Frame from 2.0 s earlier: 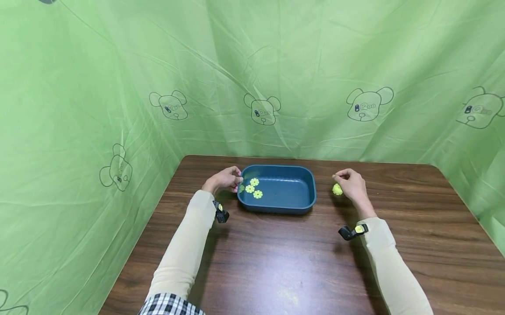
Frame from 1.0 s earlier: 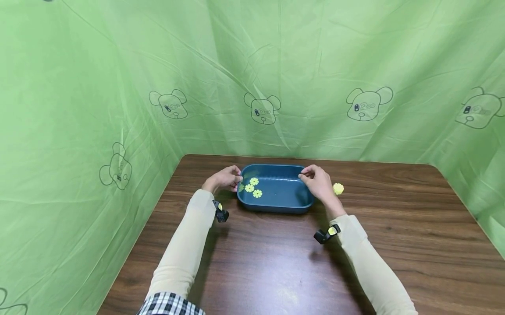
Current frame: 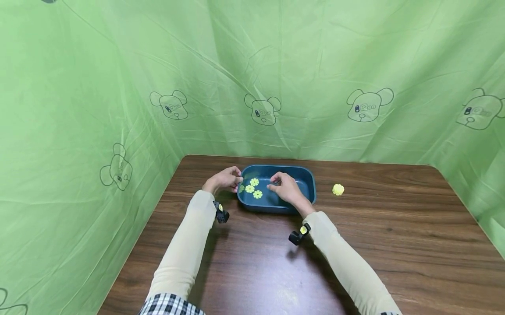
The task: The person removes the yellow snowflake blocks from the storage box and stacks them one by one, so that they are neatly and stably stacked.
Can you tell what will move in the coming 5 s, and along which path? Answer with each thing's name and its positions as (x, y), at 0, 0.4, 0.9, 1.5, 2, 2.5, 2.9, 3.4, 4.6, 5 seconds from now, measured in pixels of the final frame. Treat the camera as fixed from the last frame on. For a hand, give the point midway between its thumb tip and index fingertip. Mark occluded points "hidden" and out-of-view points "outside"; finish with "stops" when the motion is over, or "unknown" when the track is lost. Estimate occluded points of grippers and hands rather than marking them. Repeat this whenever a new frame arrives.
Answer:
yellow snowflake block: (258, 194) (258, 194) (258, 194) (260, 195) (260, 195) (264, 188) (273, 182) (285, 176) (321, 175) (330, 178)
right hand: (268, 184) (263, 187) (257, 194) (260, 197) (261, 193) (266, 187) (275, 180) (289, 174) (327, 173) (337, 177)

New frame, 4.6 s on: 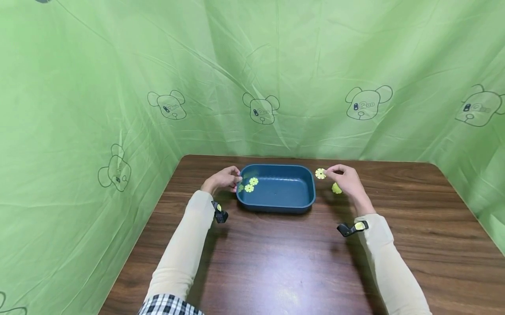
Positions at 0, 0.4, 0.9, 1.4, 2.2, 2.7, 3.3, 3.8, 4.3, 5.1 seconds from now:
yellow snowflake block: (320, 173) (329, 177) (338, 184) stops
right hand: (327, 172) (336, 176) (344, 183) (345, 185) (345, 180) (331, 172) (310, 169) (289, 170) (271, 179) (255, 182)

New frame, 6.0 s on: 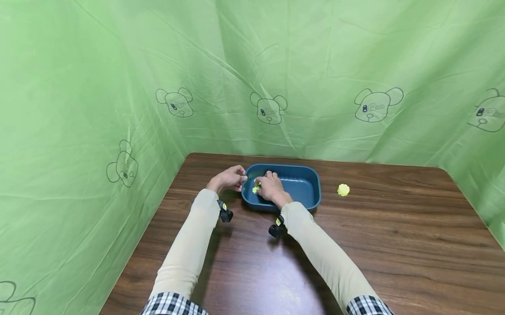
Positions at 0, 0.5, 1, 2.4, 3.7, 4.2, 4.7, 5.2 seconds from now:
yellow snowflake block: (256, 190) (261, 193) (265, 188) (301, 180) (341, 183) (345, 187) stops
right hand: (255, 190) (261, 190) (265, 185) (305, 178) (348, 181) (353, 186) (351, 186) (354, 178)

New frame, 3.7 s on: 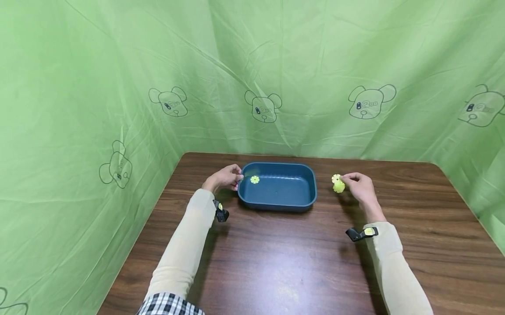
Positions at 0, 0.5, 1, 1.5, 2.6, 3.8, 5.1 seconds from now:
right hand: (343, 177) (348, 182) (347, 182) (349, 175) (304, 164) (263, 177) (254, 185)

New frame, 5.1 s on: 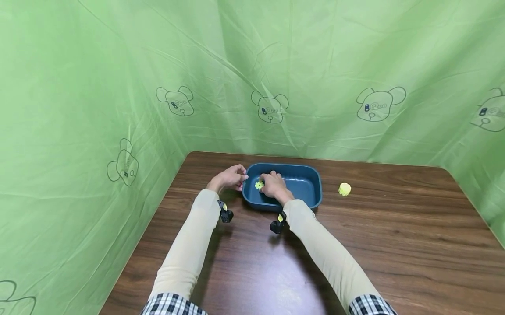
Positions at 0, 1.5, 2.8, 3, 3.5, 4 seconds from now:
yellow snowflake block: (259, 185) (274, 183) (313, 177) (322, 177) (339, 180) (347, 186)
right hand: (258, 186) (276, 181) (318, 176) (327, 176) (347, 179) (353, 185)

